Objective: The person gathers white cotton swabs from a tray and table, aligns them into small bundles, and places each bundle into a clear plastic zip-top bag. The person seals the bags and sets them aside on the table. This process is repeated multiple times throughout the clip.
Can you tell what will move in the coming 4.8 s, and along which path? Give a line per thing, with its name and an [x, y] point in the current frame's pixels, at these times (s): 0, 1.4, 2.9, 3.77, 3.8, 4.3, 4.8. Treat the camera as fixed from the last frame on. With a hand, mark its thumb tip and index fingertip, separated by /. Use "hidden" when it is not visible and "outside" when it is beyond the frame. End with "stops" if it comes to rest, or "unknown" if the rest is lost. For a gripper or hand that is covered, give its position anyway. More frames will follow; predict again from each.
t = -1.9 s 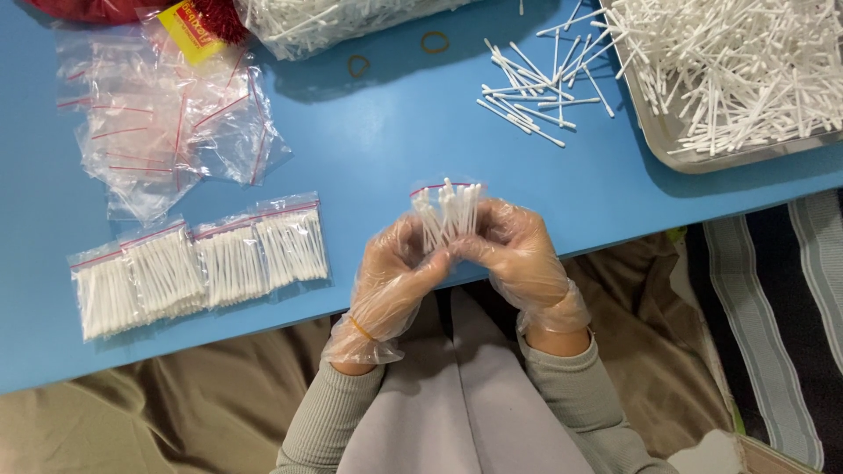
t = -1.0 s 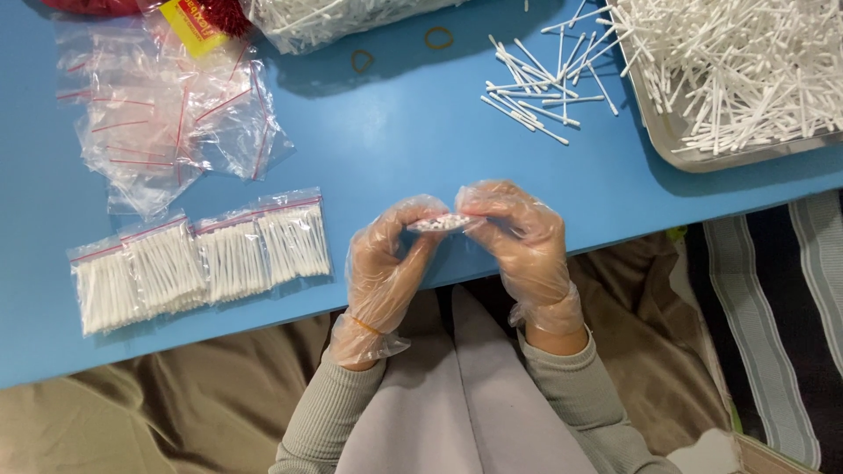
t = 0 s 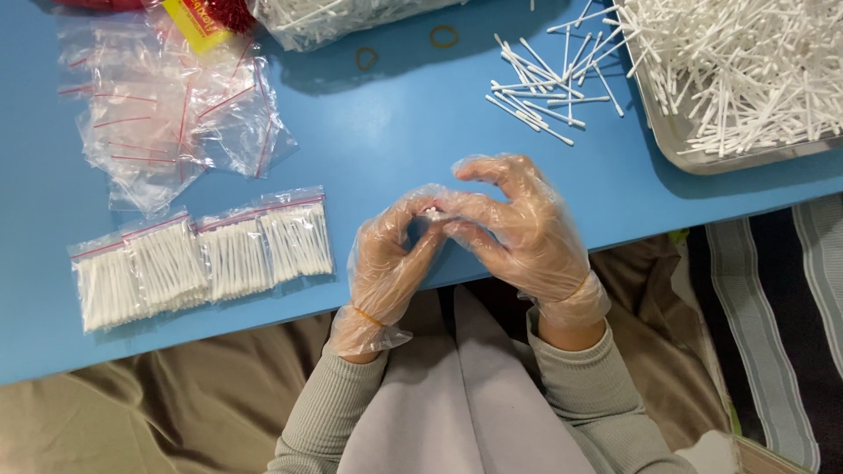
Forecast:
clear zip bag of cotton swabs: [435, 216] [458, 219] [445, 241] [466, 222] [466, 222] [457, 227] [458, 218]
left hand: [456, 220]/[449, 210] [456, 229]/[439, 200] [475, 253]/[462, 256] [468, 253]/[459, 247] [469, 254]/[460, 248] [459, 231]/[454, 218] [457, 229]/[447, 234]
right hand: [448, 223]/[440, 207] [460, 236]/[461, 208] [440, 269]/[453, 258] [450, 233]/[470, 219] [448, 235]/[468, 221] [449, 220]/[467, 219] [448, 225]/[452, 219]

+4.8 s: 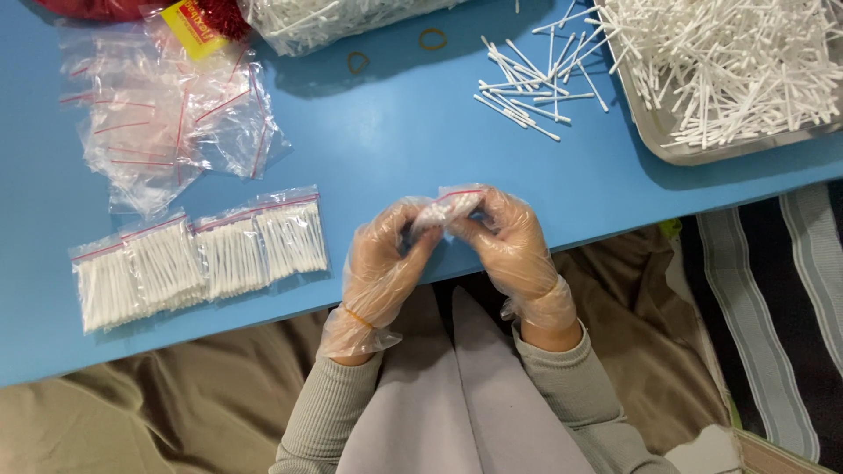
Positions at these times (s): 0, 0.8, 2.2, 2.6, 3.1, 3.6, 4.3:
clear zip bag of cotton swabs: [448, 211] [429, 204] [440, 222] [446, 225] [446, 226] [445, 224] [435, 238]
left hand: [447, 221]/[437, 226] [451, 215]/[433, 223] [452, 222]/[448, 219] [444, 223]/[440, 226] [443, 223]/[442, 220] [441, 224]/[438, 225] [418, 234]/[420, 232]
right hand: [438, 218]/[441, 212] [429, 220]/[435, 211] [444, 223]/[452, 207] [447, 220]/[457, 216] [446, 224]/[452, 221] [444, 218]/[451, 220] [423, 238]/[428, 234]

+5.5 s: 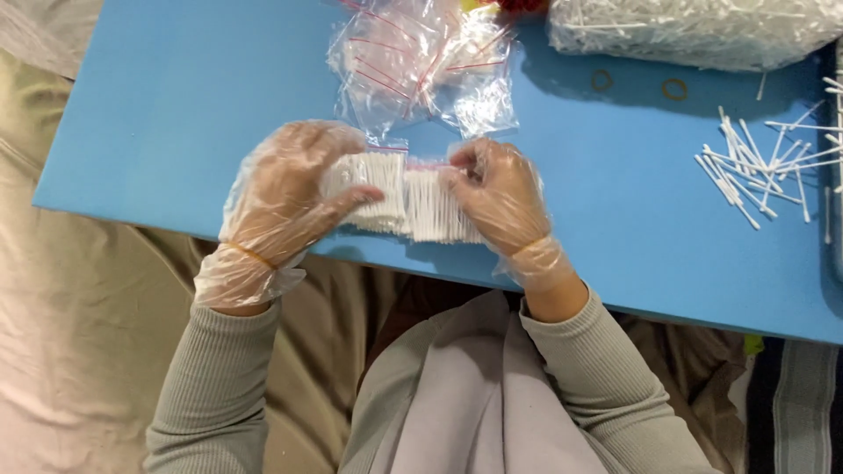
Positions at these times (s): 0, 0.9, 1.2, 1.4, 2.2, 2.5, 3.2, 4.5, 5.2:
clear zip bag of cotton swabs: [441, 203] [423, 194] [431, 189] stops
left hand: [388, 191]/[364, 148] [396, 249]/[411, 128] [378, 263]/[398, 122] [346, 233]/[336, 89] [595, 288]/[607, 202] [713, 278]/[711, 208] outside outside outside
right hand: [433, 177]/[446, 167] [421, 254]/[421, 145] [432, 253]/[432, 123] [468, 246]/[475, 122] [663, 259]/[680, 232] [706, 268]/[738, 240] outside outside outside

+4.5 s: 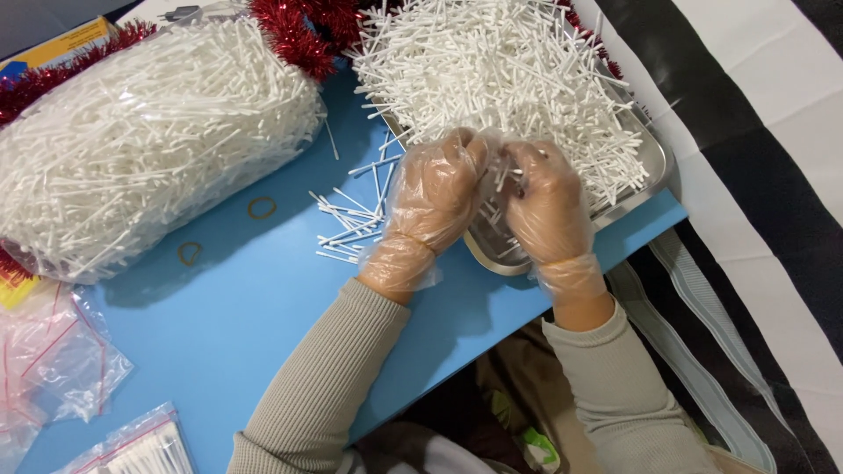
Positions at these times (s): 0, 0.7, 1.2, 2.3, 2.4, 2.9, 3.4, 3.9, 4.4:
handful of white cotton swabs: [502, 178] [500, 182] [493, 178] [357, 219] stops
white cotton swab: hidden hidden hidden hidden hidden [379, 284] [396, 269] [397, 276] [310, 366]
left hand: [487, 174]/[479, 162] [479, 183]/[472, 176] [476, 177]/[472, 166] [340, 266]/[338, 237] [331, 273]/[328, 238] [305, 300]/[298, 284] [375, 346]/[362, 320] [356, 348]/[341, 328] [316, 391]/[322, 380]
right hand: [503, 176]/[498, 157] [509, 189]/[491, 166] [510, 182]/[486, 159] [376, 271]/[330, 219] [390, 259]/[337, 220] [404, 259]/[386, 255] [405, 290]/[415, 284] [414, 303]/[416, 310] [334, 392]/[335, 396]

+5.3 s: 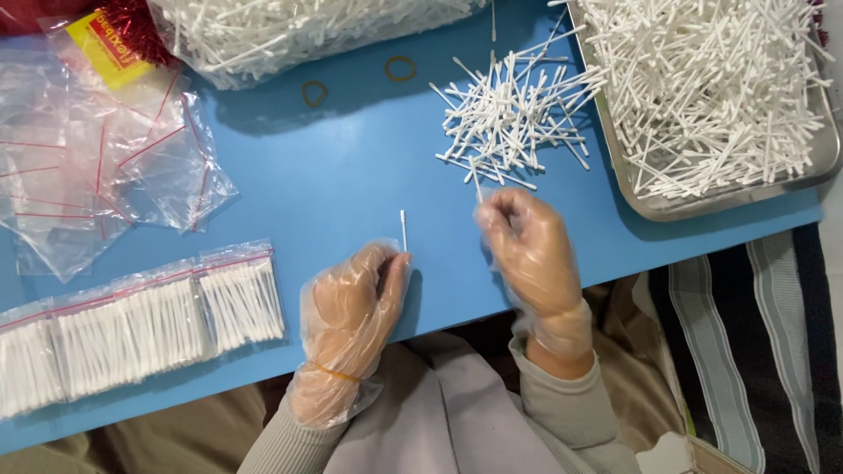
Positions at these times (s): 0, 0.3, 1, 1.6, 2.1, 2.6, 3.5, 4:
white cotton swab: [478, 186] [448, 284] [433, 246] [416, 243] stops
white cotton swab: hidden hidden hidden hidden hidden [563, 178] [429, 238] [426, 246]
left hand: [407, 256]/[397, 268] [431, 274]/[429, 245] [396, 273]/[382, 261] [423, 263]/[405, 252] [481, 150]/[485, 157] [477, 186]/[471, 194] [395, 260]/[385, 257] [418, 271]/[406, 277]
right hand: [479, 209]/[477, 220] [463, 291]/[466, 296] [424, 238]/[432, 238] [454, 220]/[455, 223] [518, 169]/[522, 168] [544, 183]/[539, 186] [429, 242]/[441, 265] [436, 246]/[437, 252]

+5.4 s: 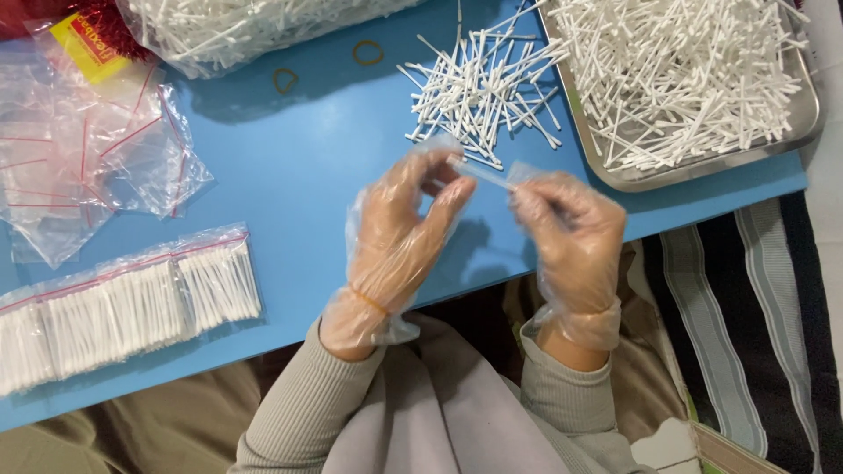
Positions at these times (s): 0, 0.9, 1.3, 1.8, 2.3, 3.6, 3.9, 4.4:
white cotton swab: [369, 217] [369, 217] [369, 217] [369, 217] [369, 217] [369, 217] [364, 230] [345, 238]
white cotton swab: [373, 217] [373, 217] [373, 217] [373, 217] [373, 217] [373, 217] [367, 228] [348, 237]
white cotton swab: [378, 217] [378, 217] [378, 217] [378, 217] [378, 217] [378, 217] [367, 227] [346, 237]
white cotton swab: [485, 175] [383, 213] [384, 212] [385, 209] [386, 207] [386, 207] [376, 225] [356, 234]
white cotton swab: hidden hidden hidden hidden [486, 196] [394, 216] [387, 221] [368, 230]
left hand: [476, 178]/[460, 161] [367, 240]/[356, 238] [425, 178]/[415, 169] [433, 161]/[431, 173] [455, 212]/[457, 221] [410, 262]/[376, 181] [406, 262]/[375, 186] [389, 267]/[358, 194]
right hand: [512, 188]/[505, 202] [387, 234]/[393, 225] [476, 168]/[470, 163] [480, 152]/[484, 140] [466, 208]/[475, 181] [398, 241]/[391, 223] [393, 244]/[381, 223] [381, 253]/[360, 232]

